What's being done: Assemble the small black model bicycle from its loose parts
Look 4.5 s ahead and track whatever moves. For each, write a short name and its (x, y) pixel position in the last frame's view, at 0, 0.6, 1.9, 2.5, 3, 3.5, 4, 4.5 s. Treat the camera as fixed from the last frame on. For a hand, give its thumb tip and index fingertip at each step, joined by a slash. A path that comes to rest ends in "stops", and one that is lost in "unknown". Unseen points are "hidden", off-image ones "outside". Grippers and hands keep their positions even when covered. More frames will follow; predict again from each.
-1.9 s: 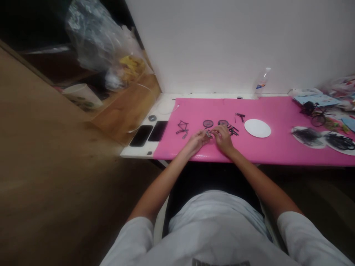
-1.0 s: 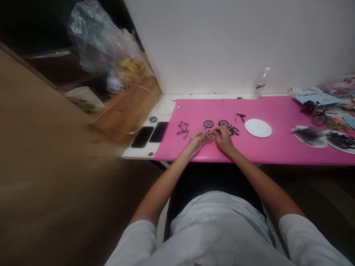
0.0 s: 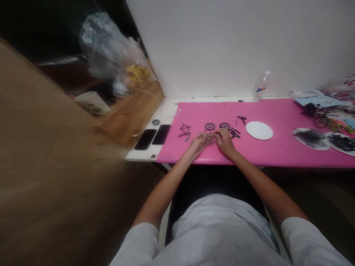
small grey bicycle crank and pedal assembly: (210, 137) (211, 137) (210, 138) (210, 138) (210, 138) (205, 135) (203, 134) (194, 128)
left hand: (208, 135)/(206, 136) (210, 135)/(207, 136) (211, 137)/(209, 138) (210, 138)/(211, 138) (210, 137)/(211, 137) (205, 132)/(205, 133) (203, 130)/(203, 131) (194, 125)/(195, 126)
right hand: (214, 134)/(213, 135) (212, 136)/(212, 138) (212, 138)/(212, 138) (211, 138)/(211, 137) (211, 137)/(212, 137) (220, 130)/(217, 130) (229, 132)/(227, 132) unknown

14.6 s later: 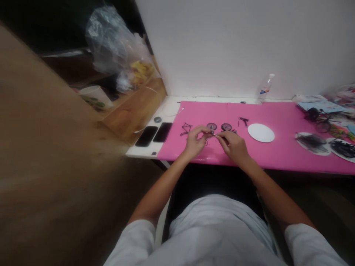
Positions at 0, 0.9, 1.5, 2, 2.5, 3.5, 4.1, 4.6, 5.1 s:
small black screwdriver: (221, 137) (221, 137) (221, 138) (221, 138) (221, 138) (225, 131) (224, 134) stops
right hand: (217, 137)/(216, 138) (217, 136)/(222, 139) (217, 137)/(218, 140) (217, 133)/(218, 140) (216, 137)/(217, 140) (225, 129)/(223, 134) (223, 135)/(222, 131) (225, 135)/(221, 134) (223, 136)/(220, 135)

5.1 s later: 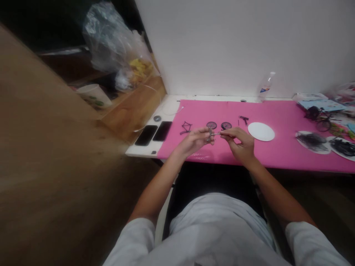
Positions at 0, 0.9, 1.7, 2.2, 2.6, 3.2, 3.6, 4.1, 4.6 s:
small black screwdriver: (222, 134) (221, 135) (222, 137) (222, 137) (223, 137) (223, 138) (223, 136) (225, 131) (228, 139)
right hand: (223, 135)/(220, 134) (221, 137)/(218, 135) (219, 139)/(219, 137) (219, 138)/(221, 145) (221, 139)/(220, 139) (221, 136)/(223, 144) (224, 133)/(225, 146) (226, 132)/(222, 136) (212, 147)/(216, 130)

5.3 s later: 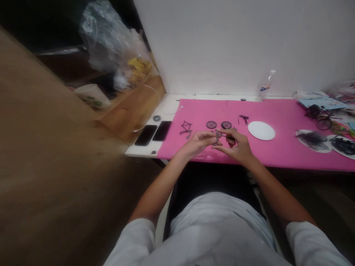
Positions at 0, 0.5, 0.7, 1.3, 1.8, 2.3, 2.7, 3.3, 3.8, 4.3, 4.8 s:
small grey bicycle crank and pedal assembly: (217, 137) (217, 138) (218, 139) (218, 141) (217, 143) (217, 143) stops
left hand: (216, 140)/(218, 138) (217, 140)/(218, 139) (218, 141)/(218, 140) (218, 146)/(219, 140) (218, 146)/(219, 142) (217, 146)/(218, 143) (217, 145)/(218, 143) (217, 145)/(217, 143) (216, 145)/(217, 143) (215, 146)/(215, 145) (215, 146)/(215, 146)
right hand: (213, 147)/(216, 131) (213, 148)/(216, 131) (214, 147)/(217, 131) (216, 152)/(215, 132) (216, 156)/(214, 134) (215, 155)/(214, 134) (215, 153)/(214, 133) (214, 154)/(214, 134) (214, 154)/(213, 135) stops

